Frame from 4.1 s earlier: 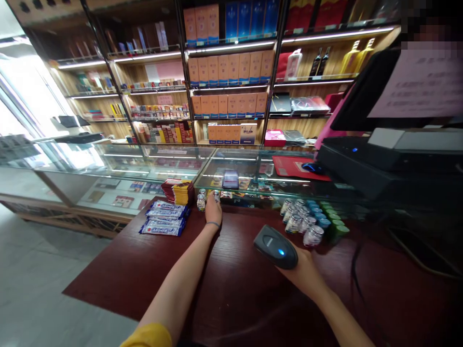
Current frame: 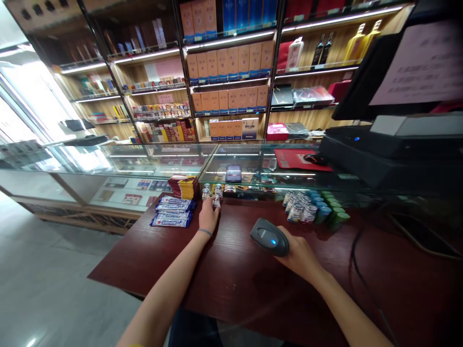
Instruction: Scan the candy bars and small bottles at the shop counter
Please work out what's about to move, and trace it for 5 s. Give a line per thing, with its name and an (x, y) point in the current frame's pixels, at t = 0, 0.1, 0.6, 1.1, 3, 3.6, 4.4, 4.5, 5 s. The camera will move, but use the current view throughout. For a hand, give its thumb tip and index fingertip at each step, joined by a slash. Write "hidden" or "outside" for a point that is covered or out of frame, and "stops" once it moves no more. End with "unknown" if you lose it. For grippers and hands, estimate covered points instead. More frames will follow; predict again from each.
handheld barcode scanner: (270, 238) (270, 237) (273, 236) (275, 234) (333, 212) (262, 242) (266, 240) stops
small clear bottle of yellow candy: hidden hidden hidden hidden (255, 208) (221, 209) (213, 204) (207, 203) (202, 203)
left hand: (218, 207)/(216, 198) (219, 206)/(217, 196) (220, 201)/(218, 192) (220, 201)/(218, 190) (255, 209)/(250, 191) (217, 208)/(219, 198) (214, 206)/(208, 193) (210, 205)/(203, 194) (206, 208)/(202, 198)
right hand: (275, 248)/(271, 234) (275, 247)/(272, 233) (277, 247)/(274, 235) (279, 244)/(276, 231) (318, 221)/(325, 211) (269, 254)/(264, 229) (270, 250)/(267, 235) stops

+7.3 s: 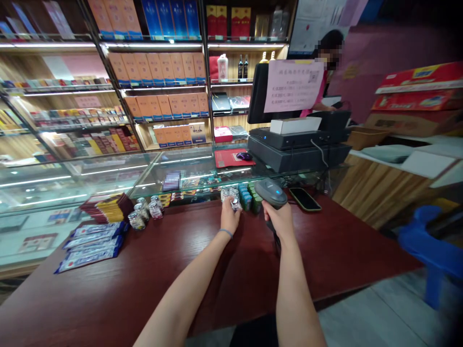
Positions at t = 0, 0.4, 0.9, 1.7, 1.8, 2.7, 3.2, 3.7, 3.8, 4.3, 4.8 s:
handheld barcode scanner: (271, 193) (258, 191) (226, 193) (190, 241) (191, 238) (198, 227) (210, 212) (244, 189) (249, 186) (250, 186) (226, 200)
small clear bottle of pink candy: (236, 204) (204, 204) (156, 215) (153, 222) (153, 221) (154, 218) stops
small clear bottle of yellow candy: hidden hidden hidden hidden hidden hidden hidden (223, 198) (223, 198) (222, 199) (163, 218)
left hand: (240, 209)/(235, 199) (205, 207)/(198, 195) (151, 218)/(152, 206) (145, 225)/(148, 212) (145, 225)/(146, 210) (155, 226)/(152, 212) (154, 224)/(148, 214) (217, 205)/(211, 190) (225, 205)/(220, 190) (226, 203)/(222, 195) (160, 220)/(158, 205)
right hand: (262, 201)/(266, 207) (249, 200)/(254, 196) (223, 201)/(229, 191) (197, 247)/(193, 240) (198, 246)/(194, 236) (200, 235)/(200, 226) (210, 222)/(211, 209) (238, 199)/(241, 189) (243, 196)/(245, 189) (243, 196)/(246, 189) (222, 209)/(226, 195)

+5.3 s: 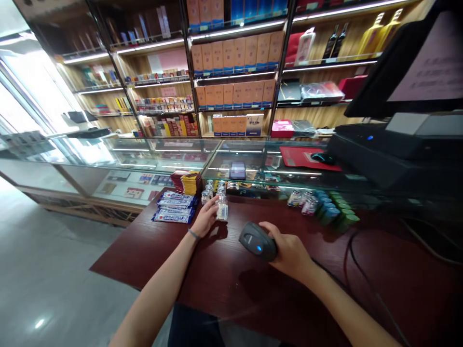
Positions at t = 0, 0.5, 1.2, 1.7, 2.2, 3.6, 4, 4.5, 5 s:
handheld barcode scanner: (258, 242) (264, 238) (267, 236) (271, 231) (329, 202) (303, 216) (259, 246) (264, 241) (269, 235)
small clear bottle of yellow candy: (222, 209) (217, 204) (202, 204) stops
small clear bottle of pink candy: (309, 206) (309, 206) (309, 206) (309, 206) hidden (234, 211) (222, 213) (218, 208) (218, 207)
left hand: (219, 206)/(220, 196) (215, 205)/(210, 189) (204, 210)/(204, 199) (206, 208)/(202, 190) (245, 212)/(242, 198) (234, 209)/(232, 196) (219, 207)/(219, 196) (216, 205)/(212, 193) (220, 212)/(219, 203)
right hand: (270, 250)/(261, 228) (274, 248)/(264, 230) (277, 245)/(268, 228) (279, 240)/(273, 227) (323, 211)/(328, 201) (301, 229)/(298, 212) (270, 255)/(261, 237) (275, 251)/(267, 238) (274, 246)/(271, 234)

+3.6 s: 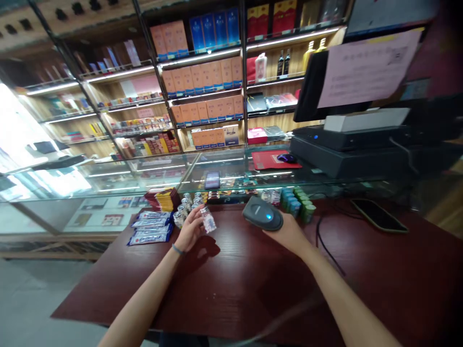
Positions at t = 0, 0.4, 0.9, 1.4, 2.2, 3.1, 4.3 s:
handheld barcode scanner: (263, 214) (230, 250) (235, 244) (239, 238) (246, 224) (307, 193) (231, 251)
small clear bottle of pink candy: (208, 221) (195, 225) (192, 220) stops
small clear bottle of yellow candy: hidden hidden hidden hidden hidden (267, 197) (195, 229)
left hand: (205, 218)/(204, 206) (192, 219)/(193, 208) (188, 218)/(185, 206) (195, 224)/(194, 215) (200, 223)/(198, 212) (272, 202)/(269, 189) (190, 222)/(193, 214)
right hand: (262, 226)/(259, 211) (241, 256)/(231, 241) (245, 252)/(236, 240) (244, 247)/(240, 236) (249, 233)/(248, 223) (297, 200)/(300, 195) (244, 255)/(234, 240)

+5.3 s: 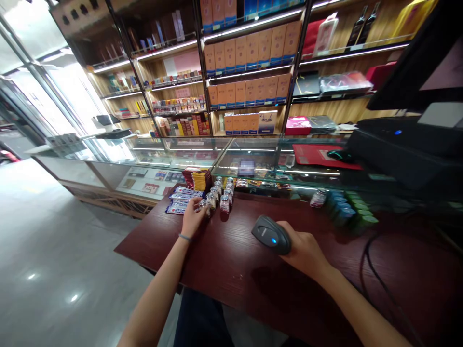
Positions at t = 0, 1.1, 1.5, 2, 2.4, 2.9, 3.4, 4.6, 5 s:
handheld barcode scanner: (272, 235) (325, 207) (392, 200) (392, 201) (362, 203) (275, 234) (267, 245) (278, 232) (328, 207)
small clear bottle of pink candy: (318, 199) (318, 199) (318, 199) (319, 198) (279, 207) (228, 216) (227, 216) (224, 206) (229, 208)
left hand: (208, 206)/(202, 199) (243, 202)/(238, 190) (313, 200)/(308, 185) (328, 201)/(326, 195) (281, 200)/(277, 194) (228, 208)/(228, 200) (227, 207)/(227, 200) (226, 210)/(223, 200) (248, 210)/(245, 200)
right hand: (280, 244)/(274, 228) (321, 216)/(327, 204) (374, 208)/(386, 201) (377, 209)/(388, 200) (352, 212)/(363, 201) (285, 244)/(279, 222) (279, 253)/(269, 239) (285, 243)/(280, 231) (322, 216)/(328, 205)

